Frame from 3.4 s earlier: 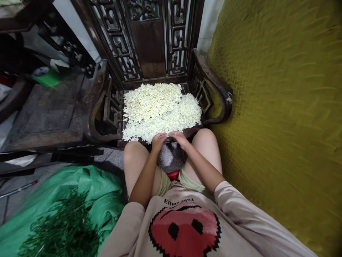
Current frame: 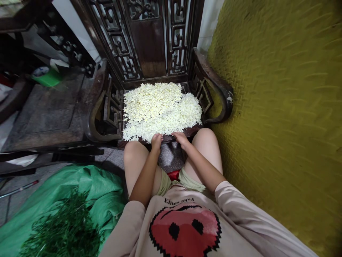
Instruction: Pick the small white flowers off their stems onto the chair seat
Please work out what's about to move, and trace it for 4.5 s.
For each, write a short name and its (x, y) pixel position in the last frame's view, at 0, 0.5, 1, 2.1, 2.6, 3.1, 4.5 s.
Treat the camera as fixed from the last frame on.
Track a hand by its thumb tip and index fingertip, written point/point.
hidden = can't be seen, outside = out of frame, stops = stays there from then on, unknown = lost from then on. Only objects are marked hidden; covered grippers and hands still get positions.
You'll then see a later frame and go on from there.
left hand: (162, 134)/(161, 135) (167, 134)/(166, 133) (172, 138)/(172, 137) (168, 134)/(169, 135) stops

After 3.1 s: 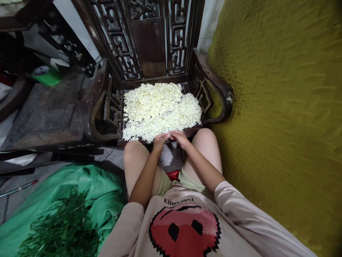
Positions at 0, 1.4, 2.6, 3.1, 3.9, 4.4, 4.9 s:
left hand: (169, 136)/(168, 135) (169, 135)/(168, 136) (167, 135)/(167, 136) (165, 135)/(166, 136) (163, 135)/(164, 137) (163, 135)/(164, 136) (161, 133)/(161, 135)

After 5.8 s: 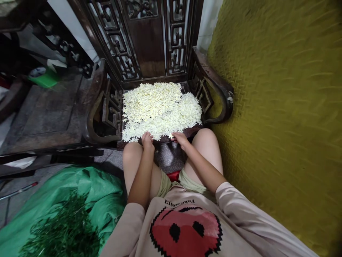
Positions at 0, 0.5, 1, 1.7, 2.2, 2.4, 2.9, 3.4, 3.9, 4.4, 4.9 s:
small white flower sprig: (172, 136) (167, 135) (164, 138) (166, 137) (166, 137) (167, 136) (167, 136) (166, 137) (167, 137) hidden hidden
left hand: (148, 130)/(147, 131) (161, 133)/(161, 132) (165, 140)/(164, 136) (165, 139)/(165, 136) (166, 139)/(165, 136) (166, 138)/(165, 136) (166, 136)/(164, 135) (165, 137)/(164, 135) (165, 137)/(163, 134) (161, 135)/(159, 132) (163, 138)/(161, 136)
right hand: (172, 134)/(170, 134) (168, 135)/(168, 134) (166, 138)/(164, 136) (167, 137)/(166, 137) (167, 138)/(166, 138) (167, 137)/(166, 137) (168, 136)/(166, 136) (167, 137)/(167, 137) (168, 135)/(167, 136) (175, 130)/(175, 131) (170, 134)/(169, 137)

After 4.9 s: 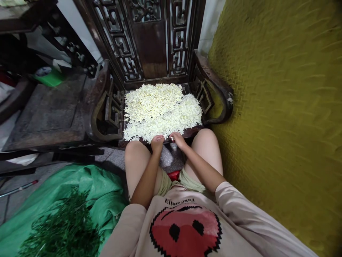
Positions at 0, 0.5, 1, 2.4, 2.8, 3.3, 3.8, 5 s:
left hand: (164, 138)/(163, 136) (166, 137)/(164, 135) (166, 136)/(164, 134) (161, 135)/(158, 131) (158, 133)/(156, 132) (168, 136)/(166, 137) (166, 135)/(165, 134) (157, 132)/(158, 137)

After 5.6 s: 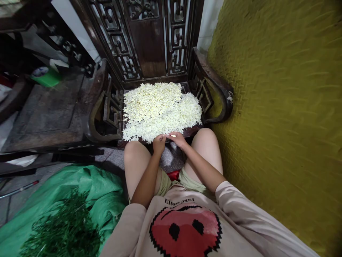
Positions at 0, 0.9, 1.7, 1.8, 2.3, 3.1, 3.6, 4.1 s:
left hand: (166, 135)/(167, 138) (164, 134)/(163, 137) (173, 142)/(173, 139) (171, 139)/(171, 138) (169, 136)/(169, 135) stops

